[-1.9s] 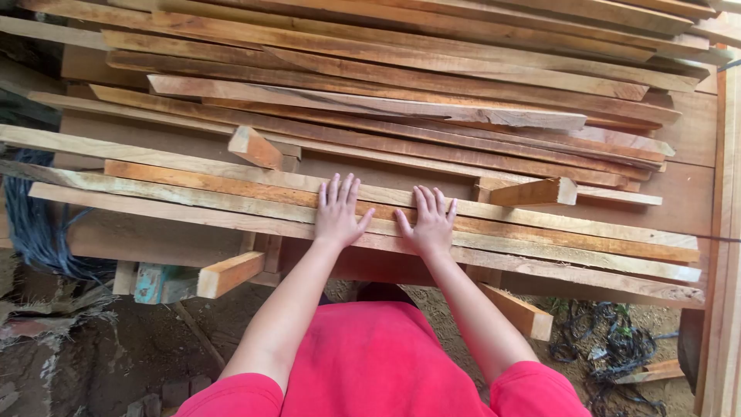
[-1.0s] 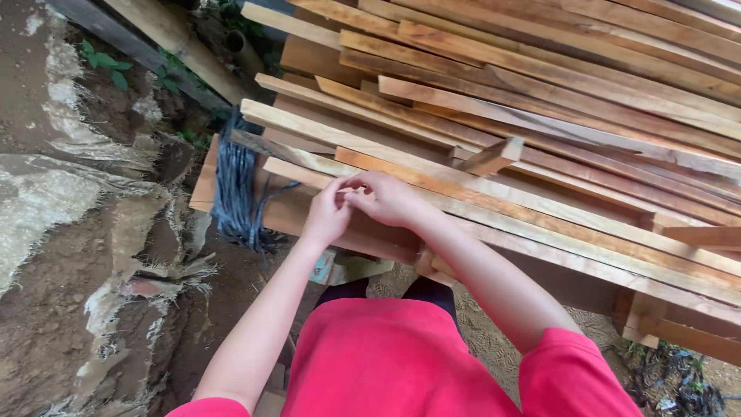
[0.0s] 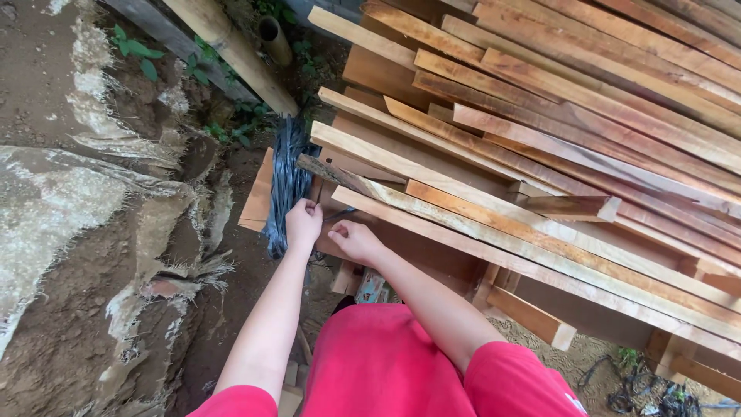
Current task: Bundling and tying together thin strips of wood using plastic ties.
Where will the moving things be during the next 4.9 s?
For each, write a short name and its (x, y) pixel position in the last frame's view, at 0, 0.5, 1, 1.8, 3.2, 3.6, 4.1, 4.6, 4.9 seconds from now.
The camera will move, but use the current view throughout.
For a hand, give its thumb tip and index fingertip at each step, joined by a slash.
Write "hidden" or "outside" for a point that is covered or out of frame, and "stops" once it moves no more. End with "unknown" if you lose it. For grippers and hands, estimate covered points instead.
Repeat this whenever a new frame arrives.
dark plastic tie: (316, 203) (318, 211) (302, 190) (515, 232) (508, 248) (494, 265) (484, 231) (493, 225) (489, 242)
left hand: (318, 207)/(315, 209) (318, 200)/(317, 199) (290, 195)/(296, 197) (363, 242)/(362, 242) (435, 256)/(428, 255) (454, 272)/(463, 282) (503, 253)/(498, 254) (520, 222)/(505, 246) (521, 200)/(496, 221)
right hand: (330, 236)/(332, 233) (312, 227)/(315, 220) (305, 187)/(309, 196) (480, 168)/(477, 165) (478, 184)/(477, 185) (492, 219)/(482, 210) (481, 204)/(484, 202) (486, 202)/(488, 204) (494, 212)/(493, 207)

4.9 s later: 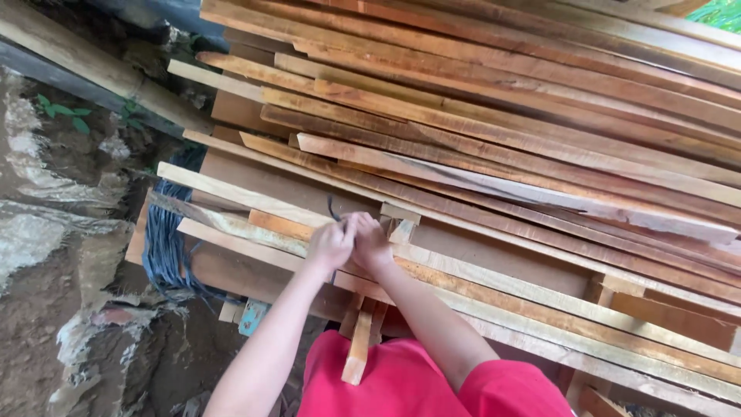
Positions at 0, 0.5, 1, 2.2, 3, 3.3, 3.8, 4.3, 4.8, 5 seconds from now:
dark plastic tie: (337, 264) (334, 266) (335, 260) (332, 262) (337, 255) (337, 259) (338, 241) (344, 246) (340, 243) (339, 240)
left hand: (357, 219)/(349, 242) (353, 199)/(345, 213) (337, 217)/(312, 206) (340, 236)/(339, 236) (337, 226)/(339, 232) (350, 210)/(349, 222) (334, 236)/(341, 248) (345, 248)/(340, 255) (339, 246)/(339, 256) (338, 238)/(338, 256)
right hand: (344, 232)/(344, 228) (337, 240)/(345, 242) (337, 231)/(345, 239) (342, 239)/(344, 239) (351, 234)/(356, 240) (348, 230)/(350, 239) (348, 208)/(356, 218) (342, 213)/(359, 222) (346, 231)/(350, 233) (347, 219)/(354, 229)

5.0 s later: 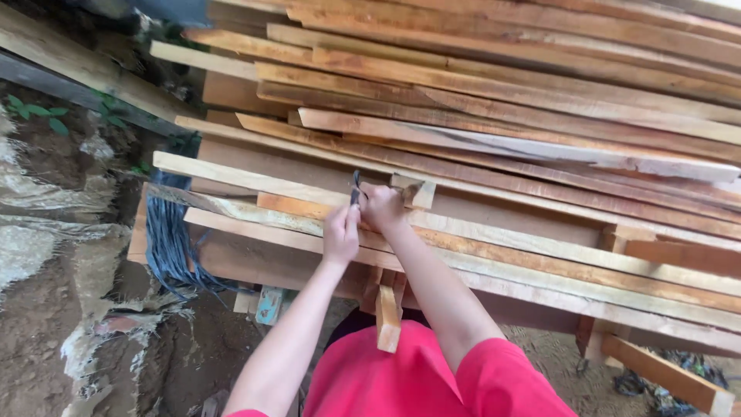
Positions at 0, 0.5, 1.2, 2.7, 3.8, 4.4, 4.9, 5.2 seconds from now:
dark plastic tie: (354, 211) (351, 229) (350, 228) (356, 221) (354, 230) stops
left hand: (356, 207)/(357, 226) (351, 187)/(353, 206) (352, 214)/(350, 200) (353, 191)/(351, 203) (357, 206)/(360, 216) (357, 203)/(354, 218) (351, 203)/(352, 219) (351, 202)/(355, 217)

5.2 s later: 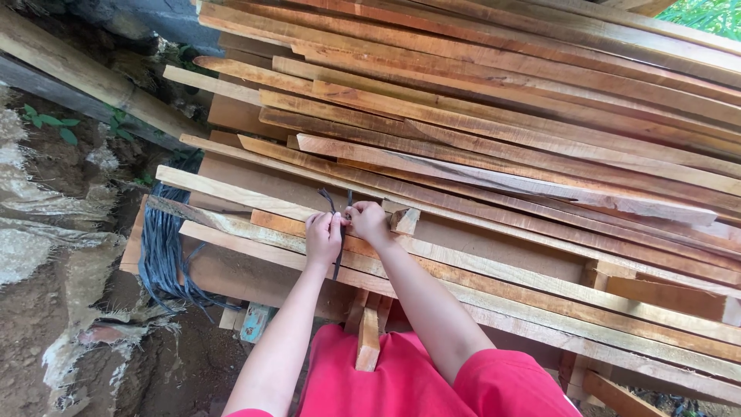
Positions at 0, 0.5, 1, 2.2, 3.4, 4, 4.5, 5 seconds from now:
dark plastic tie: (342, 243) (341, 243) (340, 243) (345, 228) stops
left hand: (340, 213)/(343, 228) (342, 214)/(342, 229) (339, 213)/(342, 227) (345, 218)/(344, 234) (346, 216)/(344, 232) (333, 186)/(336, 198) (342, 178)/(345, 187) (339, 207)/(343, 203)

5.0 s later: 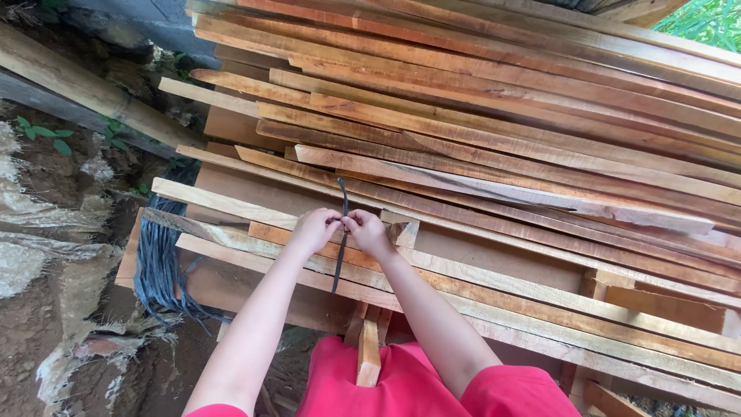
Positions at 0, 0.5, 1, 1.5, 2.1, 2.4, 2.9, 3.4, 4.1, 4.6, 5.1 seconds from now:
left hand: (336, 225)/(340, 220) (339, 227)/(339, 227) (341, 225)/(340, 225) (343, 224)/(340, 225) (344, 221)/(340, 223) (345, 217)/(340, 222) (342, 206)/(337, 211) (344, 205)/(337, 211) (342, 212)/(341, 215) (349, 247)/(337, 224) (370, 305)/(345, 248)
right hand: (344, 220)/(341, 220) (346, 219)/(343, 224) (348, 225)/(342, 221) (351, 228)/(353, 231) (348, 228)/(349, 228) (356, 228)/(356, 233) (348, 242)/(351, 239) (345, 241)/(357, 242) (349, 241)/(356, 247) (355, 263)/(357, 260) (397, 320)/(407, 268)

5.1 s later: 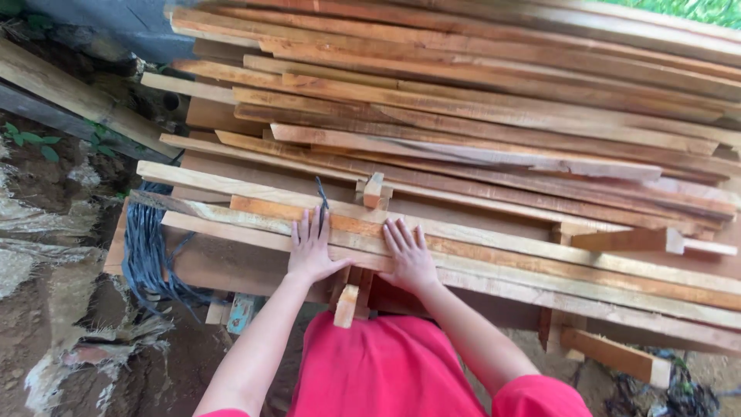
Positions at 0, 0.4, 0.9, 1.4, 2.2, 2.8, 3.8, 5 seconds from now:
dark plastic tie: hidden hidden hidden hidden (174, 255) (193, 255) (409, 263) (414, 287)
left hand: (353, 265)/(326, 213) (358, 263)/(327, 213) (334, 248)/(327, 232) (177, 273)/(176, 268) (172, 260)/(167, 259) (206, 276)/(210, 270) (372, 240)/(369, 237) (404, 248)/(378, 241)
right hand: (380, 277)/(385, 227) (381, 277)/(385, 227) (363, 250)/(363, 240) (227, 249)/(235, 236) (183, 259)/(190, 257) (164, 231)/(168, 230) (395, 242)/(385, 238) (430, 295)/(423, 293)

